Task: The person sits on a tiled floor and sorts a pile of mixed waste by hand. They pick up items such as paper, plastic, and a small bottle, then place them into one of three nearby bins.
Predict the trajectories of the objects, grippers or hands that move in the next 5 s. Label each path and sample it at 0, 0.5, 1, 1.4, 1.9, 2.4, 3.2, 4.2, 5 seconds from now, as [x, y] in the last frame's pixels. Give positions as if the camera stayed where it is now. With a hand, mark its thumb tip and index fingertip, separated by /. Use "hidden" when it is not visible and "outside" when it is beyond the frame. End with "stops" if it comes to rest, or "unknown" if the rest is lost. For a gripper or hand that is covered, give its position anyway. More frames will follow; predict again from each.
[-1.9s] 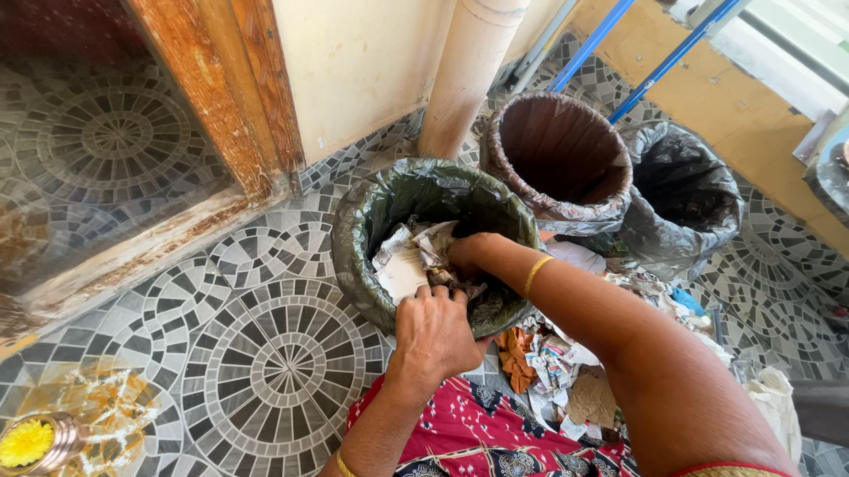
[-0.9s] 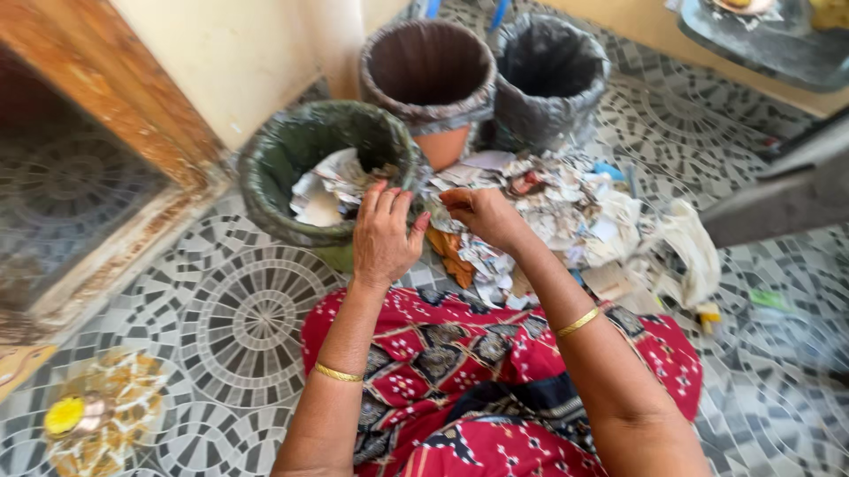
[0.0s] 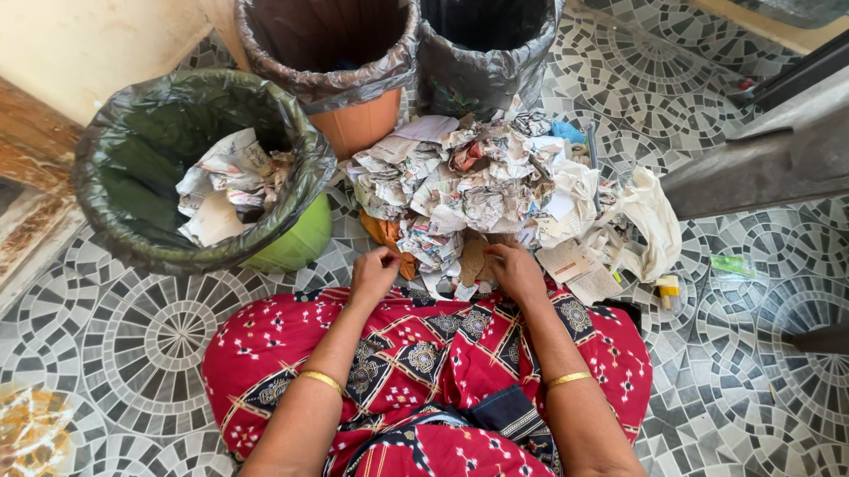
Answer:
torn brown cardboard piece: [474, 261] [468, 259] [437, 273] [402, 267] [290, 199] [199, 196] [215, 227] stops
left hand: [399, 259]/[397, 257] [420, 263]/[420, 262] [415, 277]/[417, 267] [374, 281]/[373, 269] [241, 225]/[231, 205] [138, 214]/[106, 194] [385, 283]/[380, 275] [415, 310]/[414, 307] [426, 304]/[426, 297]
right hand: [492, 263]/[490, 251] [478, 260]/[481, 253] [446, 294]/[457, 266] [421, 284]/[425, 264] [310, 213]/[316, 198] [234, 185]/[239, 145] [434, 283]/[430, 271] [456, 283]/[460, 268] [470, 262]/[476, 249]

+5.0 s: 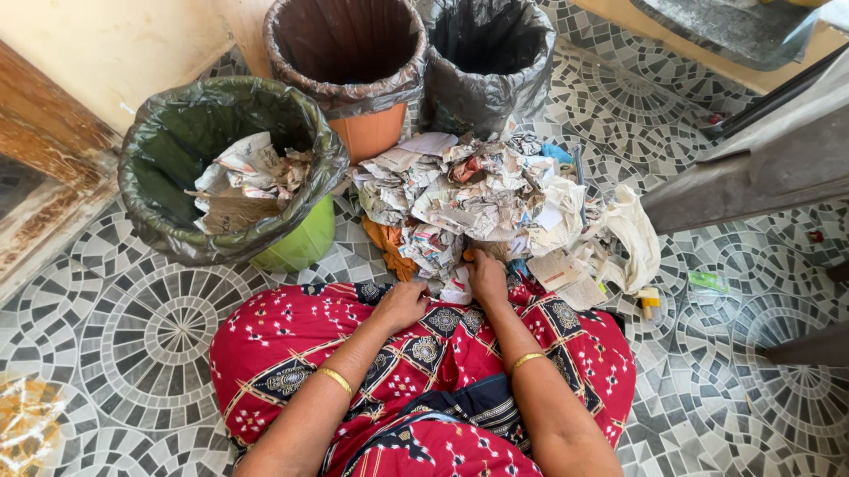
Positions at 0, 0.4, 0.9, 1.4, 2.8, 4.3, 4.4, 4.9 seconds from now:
small orange bottle cap: [468, 254] [463, 262] [472, 254] [478, 195] [488, 84] hidden hidden hidden
left hand: [427, 299]/[426, 293] [444, 282]/[444, 275] [463, 261]/[464, 249] [468, 201]/[472, 192] [481, 88]/[482, 80] [470, 102]/[475, 86] [475, 104]/[475, 82] [478, 141]/[482, 126]
right hand: [468, 264]/[473, 252] [461, 267]/[468, 253] [468, 258]/[473, 247] [476, 202]/[482, 189] [487, 88]/[496, 74] [484, 94]/[484, 81] [483, 94]/[482, 78] [487, 154]/[485, 135]

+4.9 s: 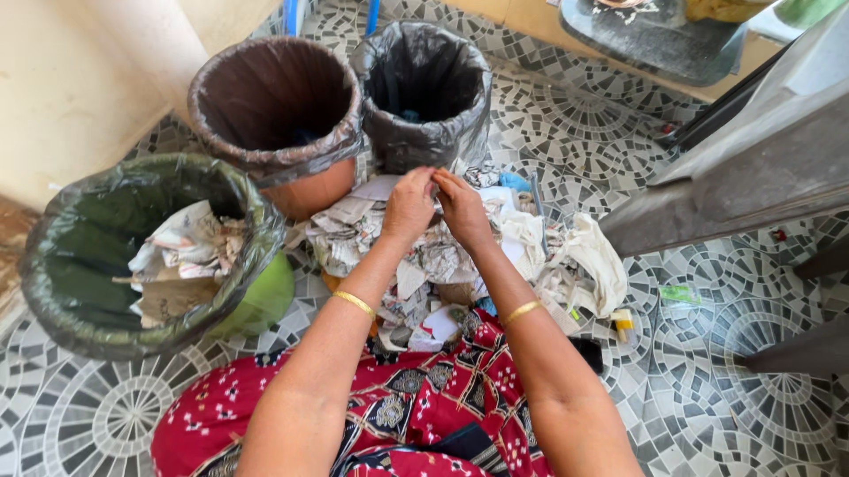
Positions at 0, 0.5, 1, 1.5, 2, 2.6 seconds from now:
small black object: [588, 352] [588, 352] [588, 352] [588, 352] [568, 341] [566, 338]
left hand: [429, 180]/[432, 165] [432, 283]/[434, 267] [453, 301]/[454, 287] [512, 320]/[517, 305] [538, 342]/[536, 334] [533, 343]/[533, 327]
right hand: [440, 193]/[435, 174] [439, 291]/[437, 274] [458, 307]/[455, 294] [541, 314]/[540, 303] [557, 355]/[593, 333] [549, 342]/[567, 332]

